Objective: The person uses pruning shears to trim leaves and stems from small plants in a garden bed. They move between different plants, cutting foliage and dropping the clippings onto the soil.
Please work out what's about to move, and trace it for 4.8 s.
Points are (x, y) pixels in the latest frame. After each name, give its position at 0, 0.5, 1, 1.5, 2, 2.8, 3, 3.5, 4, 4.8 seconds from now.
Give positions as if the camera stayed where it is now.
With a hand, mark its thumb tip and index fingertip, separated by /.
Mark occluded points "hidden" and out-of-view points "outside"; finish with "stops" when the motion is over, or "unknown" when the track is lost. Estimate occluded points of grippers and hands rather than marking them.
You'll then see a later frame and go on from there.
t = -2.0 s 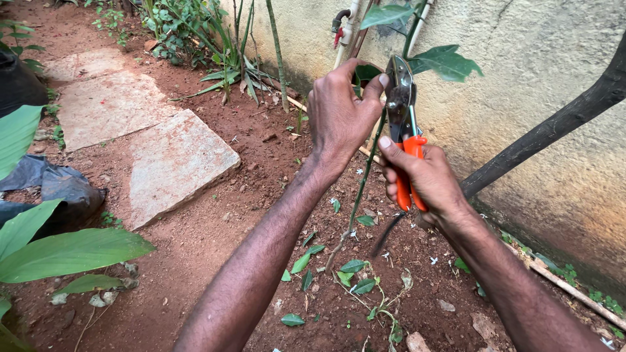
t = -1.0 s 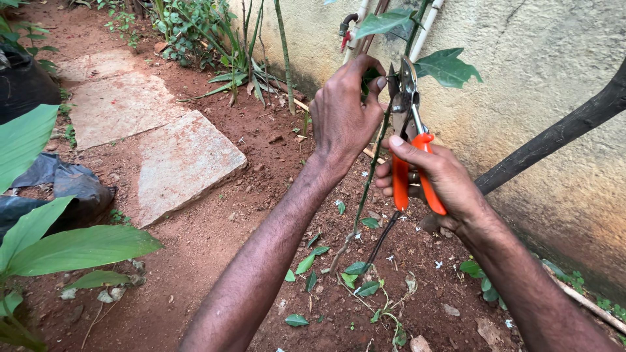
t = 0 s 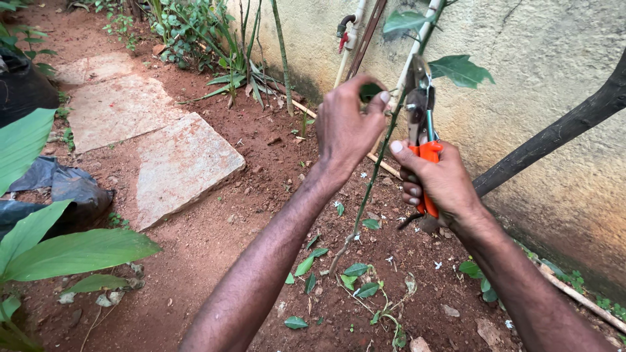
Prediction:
orange-handled pruning shears: (423, 135) (412, 140) (424, 127) (424, 114) (430, 108) (411, 263) (407, 270) (394, 278) (385, 276) (387, 274)
small green leaf: (404, 22) (404, 22) (395, 29) (384, 40) (379, 60) (248, 323) hidden hidden hidden hidden
left hand: (378, 97)/(378, 96) (384, 85)/(372, 59) (415, 44)/(414, 19) (384, 52)/(382, 36) (372, 68)/(370, 56) (335, 223)/(346, 207) (348, 222)/(359, 214) (356, 215)/(374, 211) (369, 200)/(376, 218) (360, 183)/(370, 212)
right hand: (394, 149)/(402, 158) (401, 143)/(382, 156) (426, 119)/(389, 126) (420, 108)/(389, 123) (400, 115)/(411, 136) (405, 286)/(425, 258) (391, 281)/(410, 270) (381, 278)/(385, 284) (370, 272)/(375, 287) (373, 274)/(375, 284)

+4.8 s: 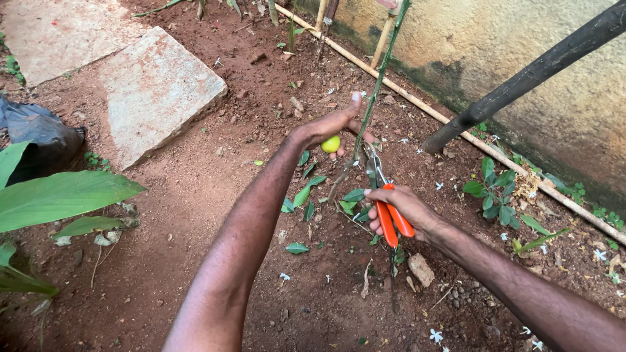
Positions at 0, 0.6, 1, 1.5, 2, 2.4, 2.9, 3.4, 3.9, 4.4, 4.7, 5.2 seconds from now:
orange-handled pruning shears: (384, 194) (386, 188) (409, 192) (426, 262) (401, 263) (398, 269) (403, 263) (406, 263) (407, 263) (411, 269) (409, 268) (389, 262)
left hand: (356, 95)/(365, 130) (351, 99)/(361, 138) (364, 121)/(351, 143) (311, 194)/(311, 191) (309, 233)/(306, 231) (310, 259)/(308, 254) (358, 261)/(357, 261) (356, 257)/(353, 259) (353, 258)/(352, 254) (358, 233)/(361, 235) (364, 234)/(368, 218) (310, 241)/(314, 234)
right hand: (370, 195)/(371, 205) (374, 193)/(382, 201) (391, 197)/(399, 209) (441, 275)/(433, 247) (410, 281)/(406, 251) (404, 279)/(404, 257) (414, 262)/(421, 264) (414, 278)/(414, 247) (415, 281)/(416, 249) (415, 286)/(415, 251) (415, 291)/(415, 253) (401, 279)/(387, 250)

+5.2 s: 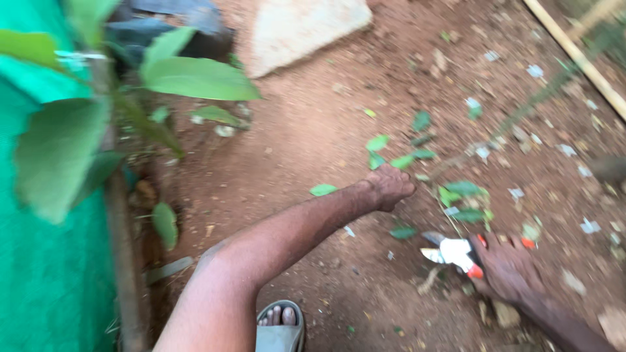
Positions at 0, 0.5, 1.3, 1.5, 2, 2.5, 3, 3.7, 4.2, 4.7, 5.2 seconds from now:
orange-handled pruning shears: (469, 254) (433, 255) (384, 175) (329, 180) (192, 165) (141, 155) (145, 149) (161, 165) (179, 161) (180, 191) (177, 176)
broad green leaf: (59, 156) (59, 156) (59, 156) (59, 156) outside outside outside (89, 203) (89, 208) (110, 224) (139, 208)
left hand: (391, 199)/(397, 193) (326, 148)/(330, 140) (329, 87)/(322, 95) (277, 77)/(273, 85) (94, 141)/(84, 121) (59, 138)/(55, 128) (73, 132)/(62, 125) (106, 151)/(88, 143) (108, 169)/(89, 164) (115, 184)/(106, 174) (128, 180)/(115, 170)
right hand: (476, 278)/(473, 242) (430, 269)/(445, 237) (373, 186)/(391, 175) (313, 191)/(333, 178) (174, 173)/(185, 170) (114, 138)/(137, 168) (121, 144)/(148, 157) (138, 156)/(157, 175) (156, 159)/(180, 170) (155, 182)/(180, 200) (156, 179)/(182, 185)

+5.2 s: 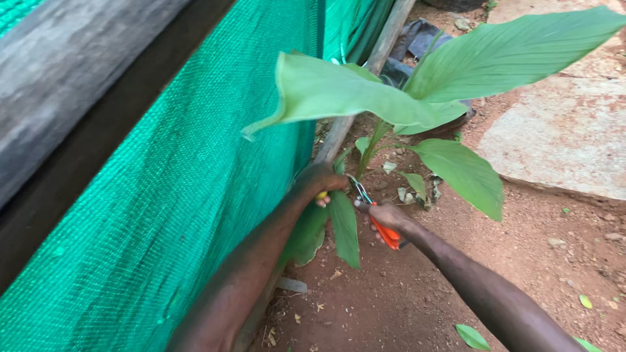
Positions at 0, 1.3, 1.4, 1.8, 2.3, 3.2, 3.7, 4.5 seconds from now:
orange-handled pruning shears: (374, 213) (378, 220) (389, 216) (429, 214) (426, 231) (417, 209) (396, 175) (394, 211)
small yellow lemon: (321, 196) (335, 243) (341, 238) hidden hidden hidden hidden hidden
broad green leaf: (343, 227) (357, 255) (360, 251) (367, 256) stops
long dark green leaf: (462, 174) (462, 174) (462, 174) (462, 174) (493, 187) (422, 228) stops
left hand: (345, 194)/(336, 175) (349, 223)/(336, 206) (363, 225)/(352, 221) (394, 168)/(387, 173) (448, 169)/(471, 145) (432, 146)/(464, 115) (388, 122)/(425, 98) (353, 127)/(377, 95)
right hand: (358, 204)/(370, 222) (363, 216)/(376, 226) (375, 217)/(387, 218) (410, 208)/(423, 215) (409, 189)/(421, 188) (403, 193)/(409, 208) (390, 182)/(401, 188) (376, 195)/(389, 207)

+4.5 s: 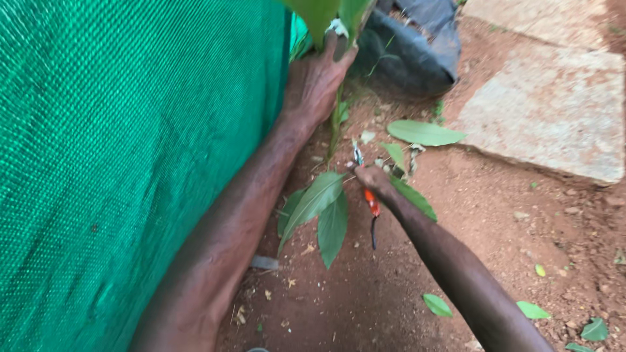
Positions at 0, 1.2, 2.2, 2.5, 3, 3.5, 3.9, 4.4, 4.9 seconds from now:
orange-handled pruning shears: (365, 181) (361, 138) (369, 119) (374, 144) (345, 144) (346, 137) (384, 129) (460, 154) (463, 212)
small yellow lemon: hidden hidden hidden hidden hidden hidden hidden (379, 160) (348, 185)
large green leaf with curled tip: (313, 16) (313, 16) (313, 16) (313, 16) outside outside (171, 2) (338, 193) (324, 217)
left hand: (321, 86)/(350, 47) (320, 99)/(351, 54) (329, 96)/(373, 56) (330, 79)/(370, 60) (330, 49)/(342, 35) (325, 53)/(338, 38) (320, 45)/(323, 27) (408, 131)/(404, 130) (346, 192)/(332, 160)
right hand: (348, 163)/(361, 176) (348, 137)/(359, 152) (356, 117)/(367, 130) (361, 129)/(363, 150) (342, 120)/(323, 151) (333, 114)/(332, 142) (360, 129)/(380, 134) (443, 158)/(473, 161) (445, 220)/(471, 215)

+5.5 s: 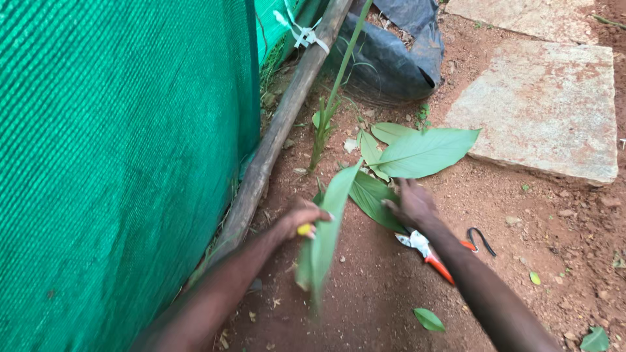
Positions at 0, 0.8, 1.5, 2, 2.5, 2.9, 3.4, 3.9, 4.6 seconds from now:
large green leaf with curled tip: (331, 223) (336, 224) (333, 210) (340, 226) (325, 245) (305, 257) (305, 252) (307, 259) (282, 250)
long dark green leaf: (374, 200) (357, 133) (345, 143) (343, 166) hidden hidden hidden hidden hidden
large pale green leaf: (426, 153) (423, 145) (390, 164) hidden hidden hidden hidden hidden hidden
left hand: (330, 217)/(325, 216) (328, 217)/(308, 208) (327, 214)/(294, 192) (331, 217)/(324, 215) (320, 221)/(322, 217) (300, 246)/(297, 235) (301, 238)/(276, 225) (309, 245)/(308, 244) (308, 222)/(310, 231)
right hand: (383, 204)/(399, 177) (374, 181)/(369, 147) (340, 143)/(355, 120) (342, 169)/(349, 170) (326, 184)/(319, 193) (350, 200)/(349, 197) (359, 215)/(354, 201) (311, 243)/(320, 235) (327, 237)/(323, 244)

